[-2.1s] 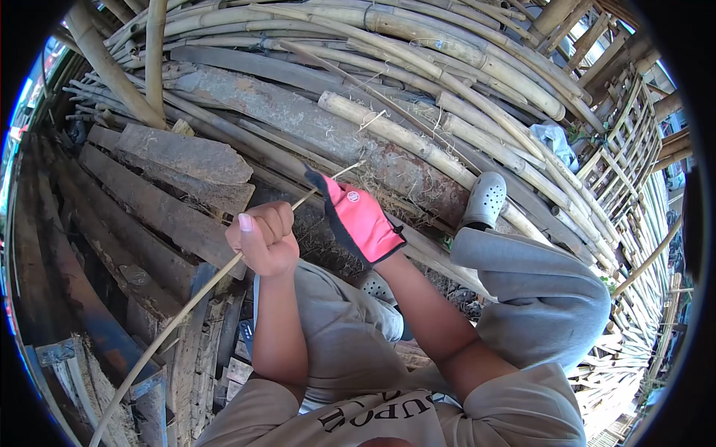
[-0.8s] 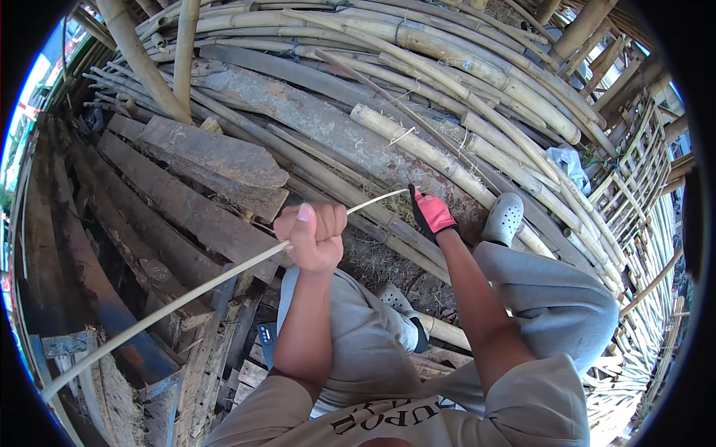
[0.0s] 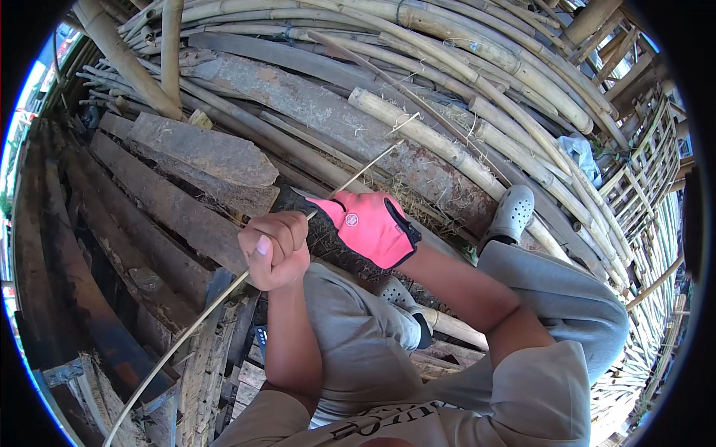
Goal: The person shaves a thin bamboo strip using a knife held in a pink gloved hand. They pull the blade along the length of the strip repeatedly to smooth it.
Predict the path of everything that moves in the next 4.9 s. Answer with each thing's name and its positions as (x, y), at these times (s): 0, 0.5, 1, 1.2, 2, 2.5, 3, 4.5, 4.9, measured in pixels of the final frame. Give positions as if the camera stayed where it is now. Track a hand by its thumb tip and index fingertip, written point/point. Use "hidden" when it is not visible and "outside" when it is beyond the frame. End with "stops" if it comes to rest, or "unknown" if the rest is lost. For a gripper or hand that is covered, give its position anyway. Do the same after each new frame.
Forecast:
thin bamboo strip: (244, 276) (235, 265) (234, 265) (224, 261) (251, 267) (252, 274) (241, 273) (229, 253) (246, 271)
small knife: (307, 198) (345, 167) (312, 184) (310, 186) (326, 165) (332, 165) (325, 170) (358, 143) (417, 154)
left hand: (265, 236)/(272, 257) (251, 222)/(267, 248) (243, 221)/(258, 247) (231, 217)/(249, 244) (263, 220)/(277, 243) (271, 233)/(280, 251) (252, 225)/(266, 251) (236, 214)/(254, 238) (261, 231)/(273, 252)
right hand: (325, 206)/(342, 208) (353, 171)/(353, 173) (327, 187)/(340, 188) (327, 190)/(342, 192) (349, 184)/(340, 161) (347, 171)/(359, 177) (334, 184)/(334, 168) (355, 157)/(373, 173) (421, 154)/(430, 143)

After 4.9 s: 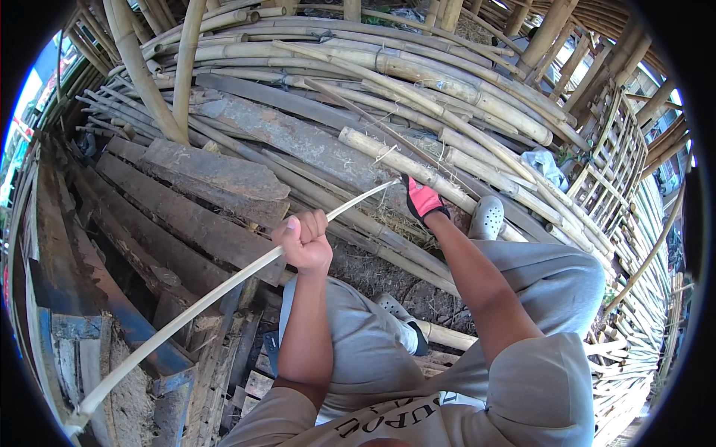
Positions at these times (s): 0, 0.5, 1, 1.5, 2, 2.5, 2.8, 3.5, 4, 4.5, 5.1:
thin bamboo strip: (276, 253) (279, 245) (266, 245) (287, 249) (276, 238) (270, 238) (271, 235) (258, 237) (263, 234) stops
small knife: (404, 177) (334, 201) (370, 189) (332, 203) (387, 183) (388, 183) (396, 175) (382, 185) (386, 187) (394, 178) (437, 211)
left hand: (293, 216)/(298, 239) (293, 212)/(298, 236) (281, 211)/(288, 235) (307, 214)/(307, 241) (292, 206)/(299, 234) (287, 205)/(294, 233) (286, 201)/(293, 227) (271, 204)/(281, 231) (278, 200)/(286, 228) stops
right hand: (407, 175)/(414, 167) (344, 202)/(358, 206) (376, 187)/(387, 205) (346, 198)/(359, 218) (388, 181)/(398, 198) (391, 181)/(405, 194) (398, 188)/(402, 186) (392, 201)/(388, 185) (392, 194)/(399, 193) (397, 180)/(394, 194) (418, 159)/(425, 178)

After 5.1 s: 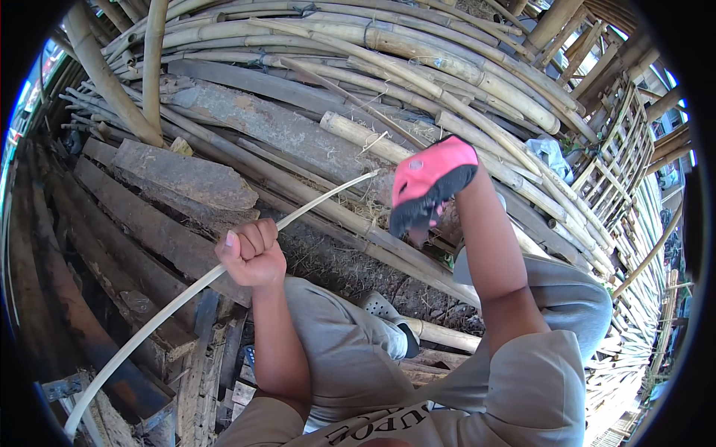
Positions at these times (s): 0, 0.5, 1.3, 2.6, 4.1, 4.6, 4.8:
thin bamboo strip: (218, 270) (229, 283) (507, 316) (564, 432) (517, 374) (492, 378) (488, 378)
small knife: (418, 232) (344, 174) (588, 237) (627, 393) (542, 311) (539, 298) (545, 290)
left hand: (226, 230)/(243, 255) (234, 237)/(253, 262) (446, 347)/(432, 364) (588, 419)/(579, 429) (542, 341)/(536, 355) (526, 336)/(514, 353) (523, 334)/(513, 351)
right hand: (395, 168)/(404, 188) (346, 175)/(357, 190) (599, 262)/(590, 263) (617, 405)/(615, 399) (541, 324)/(537, 317) (536, 312)/(525, 323) (541, 301)/(530, 312)

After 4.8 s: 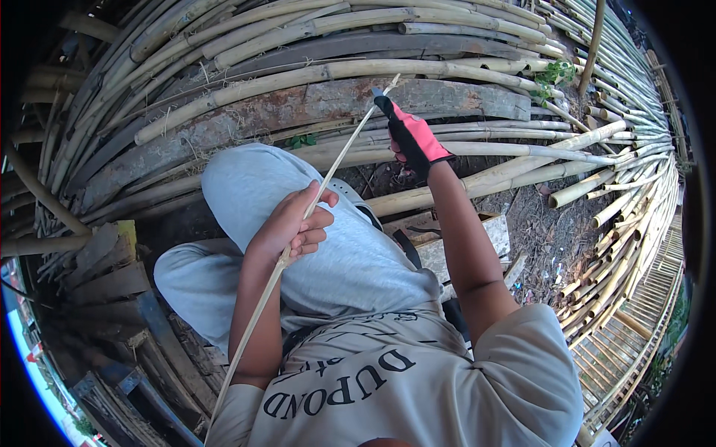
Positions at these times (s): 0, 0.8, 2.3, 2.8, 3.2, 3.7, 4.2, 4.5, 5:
thin bamboo strip: (286, 255) (282, 232) (288, 238) (274, 249) (274, 239) (274, 222) (257, 196) (278, 175) (281, 193)
small knife: (379, 97) (331, 112) (327, 105) (315, 118) (319, 103) (310, 107) (316, 71) (348, 54) (350, 65)
left hand: (318, 176)/(326, 203) (316, 166)/(314, 191) (310, 162)/(312, 188) (290, 182)/(293, 208) (289, 178)/(291, 203) (290, 163)/(299, 179) (261, 198)/(289, 194) (302, 141)/(312, 149) (282, 171)/(305, 192)
right hand: (383, 112)/(383, 134) (364, 119)/(360, 128) (352, 120)/(348, 123) (338, 107)/(353, 136) (327, 114)/(341, 132) (324, 119)/(326, 131) (309, 83)/(313, 96) (334, 64)/(335, 73) (340, 76)/(334, 85)

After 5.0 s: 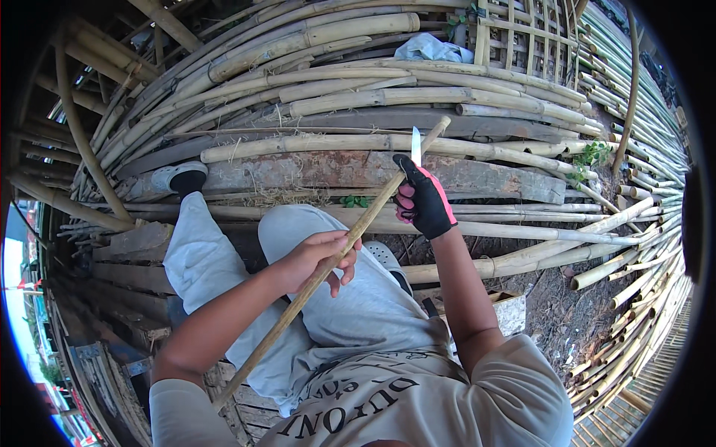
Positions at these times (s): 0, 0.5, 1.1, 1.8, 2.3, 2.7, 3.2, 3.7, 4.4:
thin bamboo strip: (341, 250) (357, 257) (357, 250) (346, 252) (351, 253) (345, 257) stops
small knife: (416, 151) (404, 170) (374, 181) (379, 173) (378, 180) (347, 208) (367, 190) (374, 182) (361, 200)
right hand: (407, 160)/(400, 166) (405, 179)/(403, 190) (380, 192)/(373, 188) (392, 179)/(395, 194) (378, 190)/(383, 203) (375, 205)/(365, 198) (379, 194)/(381, 210) (375, 197)/(379, 214) (373, 207)/(366, 206)

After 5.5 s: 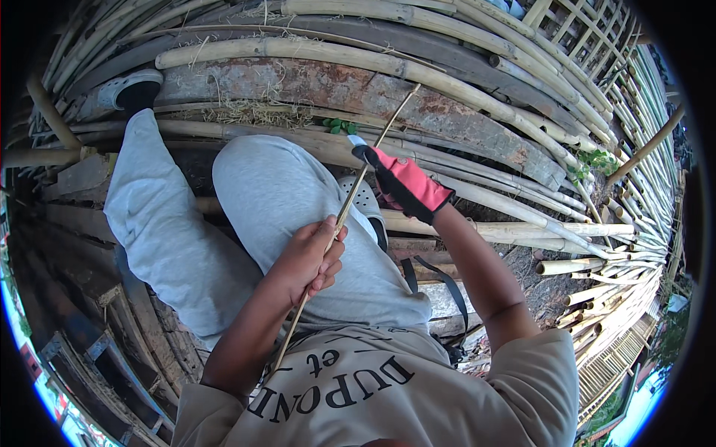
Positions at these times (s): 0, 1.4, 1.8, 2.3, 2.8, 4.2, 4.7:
thin bamboo strip: (333, 234) (336, 229) (333, 228) (339, 229) (346, 223) stops
small knife: (358, 144) (344, 155) (342, 163) (342, 156) (351, 174) (454, 107) (366, 179)
left hand: (334, 213)/(345, 238) (334, 215)/(344, 240) (331, 214)/(342, 237) (335, 216)/(345, 240) (343, 204)/(355, 228) stops
right hand: (376, 159)/(365, 151) (365, 156)/(366, 170) (354, 177)/(346, 159) (362, 173)/(366, 193) (367, 180)/(375, 212) (465, 132)/(464, 127) (378, 185)/(366, 163)

